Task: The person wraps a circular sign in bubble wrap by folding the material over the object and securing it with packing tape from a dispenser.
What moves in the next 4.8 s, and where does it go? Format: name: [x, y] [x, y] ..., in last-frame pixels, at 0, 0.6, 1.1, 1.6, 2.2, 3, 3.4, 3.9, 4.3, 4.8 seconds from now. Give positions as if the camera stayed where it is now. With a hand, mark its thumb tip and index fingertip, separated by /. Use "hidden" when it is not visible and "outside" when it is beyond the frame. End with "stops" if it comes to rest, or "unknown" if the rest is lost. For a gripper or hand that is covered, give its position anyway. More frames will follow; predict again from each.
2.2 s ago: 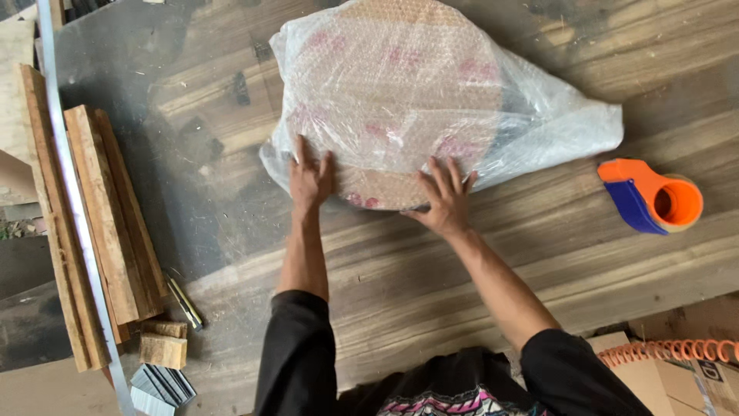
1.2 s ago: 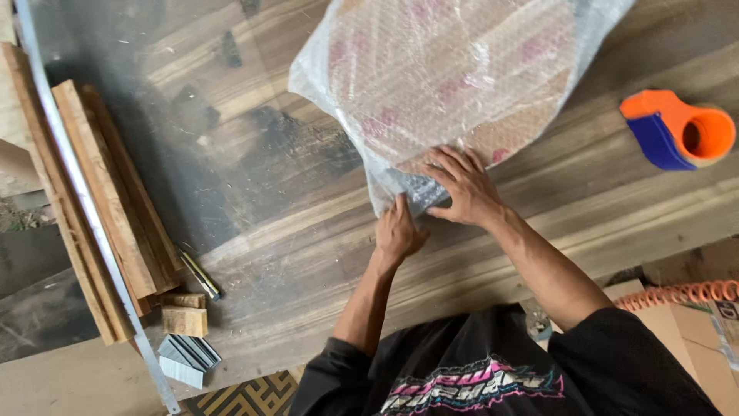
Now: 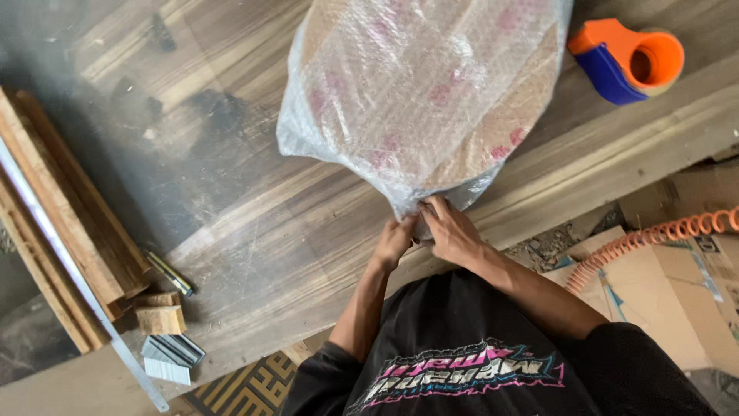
round sign in bubble wrap: [430, 72] [420, 70] [420, 69] [420, 70] [420, 68] [472, 13] stops
orange and blue tape dispenser: [627, 61] [627, 61] [627, 61] [627, 61] [627, 61] [627, 61] [643, 44] [663, 99] [657, 152] [610, 175]
left hand: [417, 213]/[422, 233] [414, 188]/[432, 195] [411, 171]/[403, 156] [401, 185]/[404, 184] [410, 172]/[405, 166] [467, 184]/[451, 134] [514, 141]/[495, 97] [592, 88]/[553, 56] [591, 84]/[559, 51] [591, 81]/[559, 50]
right hand: [438, 238]/[423, 209] [448, 199]/[446, 192] [432, 196]/[434, 193] [435, 182]/[439, 182] [434, 172]/[442, 168] [506, 121]/[523, 103] [612, 72]/[652, 47] [676, 104]/[688, 86] [694, 145]/[649, 138] [628, 172]/[603, 180]

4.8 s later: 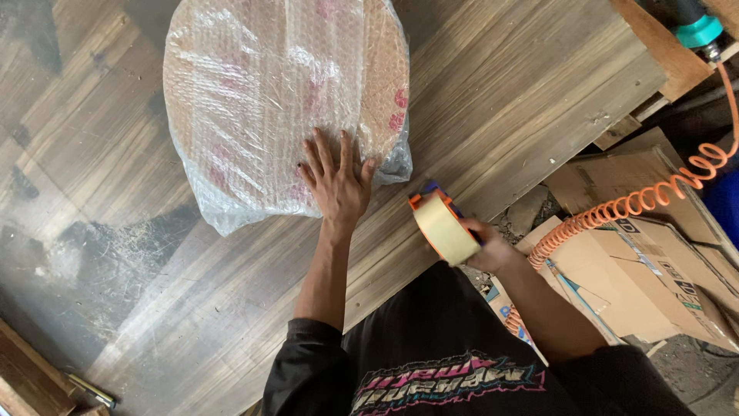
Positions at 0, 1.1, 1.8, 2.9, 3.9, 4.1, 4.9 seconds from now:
orange and blue tape dispenser: [443, 224] [378, 158] [305, 88] [274, 88] [253, 146] [246, 144] [227, 46]
left hand: [374, 160]/[344, 134] [365, 165]/[350, 127] [369, 161]/[358, 135] [369, 163]/[355, 143] [371, 162]/[357, 163] [371, 165]/[359, 167] [350, 140]/[321, 127]
right hand: [456, 220]/[439, 229] [392, 198]/[380, 156] [324, 132]/[300, 73] [252, 89]/[254, 63] [257, 179]/[250, 169] [248, 175]/[243, 168] [226, 80]/[220, 15]

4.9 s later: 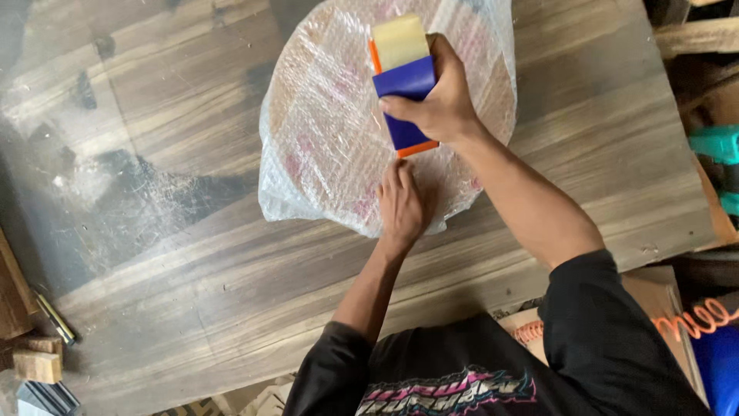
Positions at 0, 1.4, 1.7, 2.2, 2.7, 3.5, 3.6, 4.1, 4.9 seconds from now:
orange and blue tape dispenser: [404, 87] [527, 192] [494, 230] [476, 272] [455, 239] [456, 233] [456, 233] [500, 201] [408, 133]
left hand: [432, 190]/[410, 168] [419, 167]/[410, 152] [423, 237]/[410, 157] [423, 214]/[421, 182] [416, 209]/[420, 186] [412, 230]/[423, 189] [412, 232]/[422, 190] [418, 235]/[423, 189] [423, 200]/[381, 177]
right hand: [382, 111]/[403, 56] [503, 184]/[539, 170] [481, 245]/[505, 224] [488, 284]/[502, 266] [469, 254]/[471, 236] [477, 261]/[470, 225] [485, 263]/[471, 229] [508, 252]/[513, 175] [385, 137]/[408, 108]

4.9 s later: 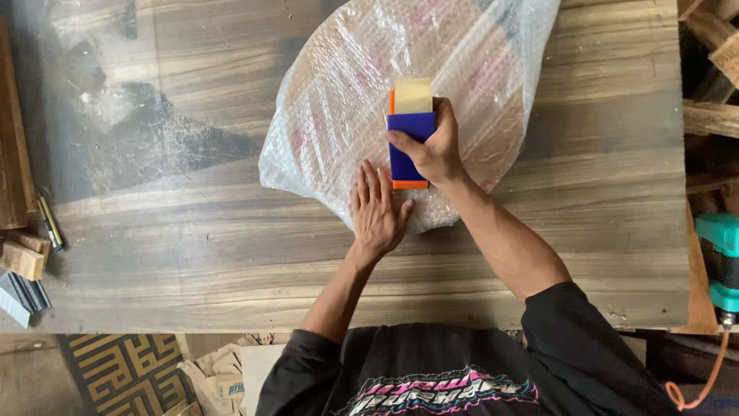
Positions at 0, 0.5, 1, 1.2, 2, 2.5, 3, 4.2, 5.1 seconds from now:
orange and blue tape dispenser: [411, 134] [409, 130] [410, 103] [413, 53] [370, 42] outside [488, 115] [409, 184] [385, 178]
left hand: [414, 203]/[380, 169] [419, 192]/[380, 156] [426, 184]/[380, 156] [426, 184]/[381, 157] [401, 126]/[397, 130] [409, 113]/[383, 86] [426, 172]/[431, 141] [340, 261]/[340, 266] [356, 220]/[365, 232]
right hand: [389, 131]/[418, 110] [387, 127]/[405, 123] [392, 91]/[395, 81] [391, 31]/[400, 31] [340, 90]/[361, 57] [371, 47]/[412, 21] [450, 129]/[482, 118] [406, 162]/[427, 163] [374, 159]/[384, 171]

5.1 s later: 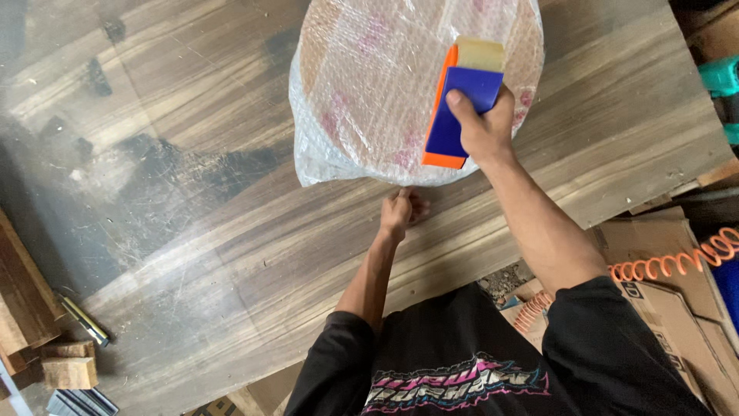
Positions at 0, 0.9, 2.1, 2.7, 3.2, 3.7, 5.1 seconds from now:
round sign in bubble wrap: [418, 64] [418, 64] [418, 148] [415, 150] [417, 149] [402, 196] [382, 212]
orange and blue tape dispenser: [464, 104] [457, 96] [458, 174] [466, 106] [472, 114] [450, 175] [474, 67]
left hand: [409, 186]/[421, 195] [436, 165]/[414, 135] [449, 266]/[411, 193] [437, 231]/[412, 194] [467, 196]/[423, 154] [444, 257]/[403, 206] [424, 203]/[389, 188]
right hand: [447, 90]/[460, 99] [450, 108]/[472, 79] [426, 169]/[447, 161] [446, 101]/[464, 91] [448, 120]/[465, 115] [424, 197]/[453, 178] [457, 61]/[472, 46]

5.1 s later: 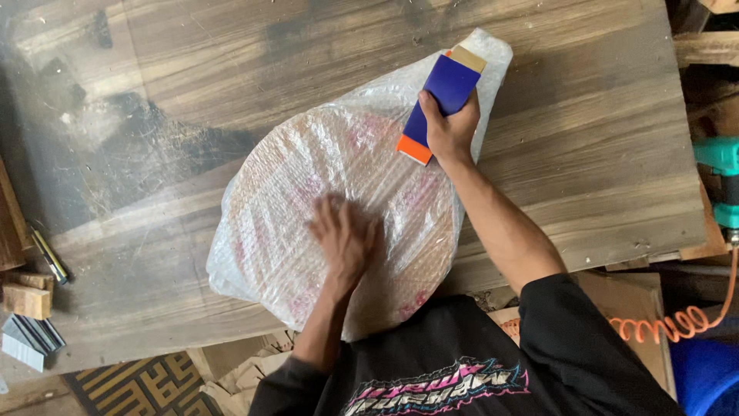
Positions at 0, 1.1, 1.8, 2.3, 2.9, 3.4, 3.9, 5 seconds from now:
round sign in bubble wrap: [341, 220] [337, 223] [340, 217] [340, 217] [340, 217] [342, 213] [336, 177] [353, 127]
orange and blue tape dispenser: [441, 102] outside outside outside [525, 118] [519, 132] stops
left hand: [378, 221]/[348, 198] [408, 152]/[385, 127] [456, 71]/[451, 87] [456, 72]/[456, 58] [486, 156]/[461, 114] [405, 210]/[365, 183] [347, 194]/[312, 174] [306, 208]/[277, 204]
right hand: [425, 93]/[446, 80] outside [454, 20]/outside outside [496, 134]/[519, 108] [399, 194]/[420, 140] [374, 188]/[383, 146] [328, 246]/[342, 196]

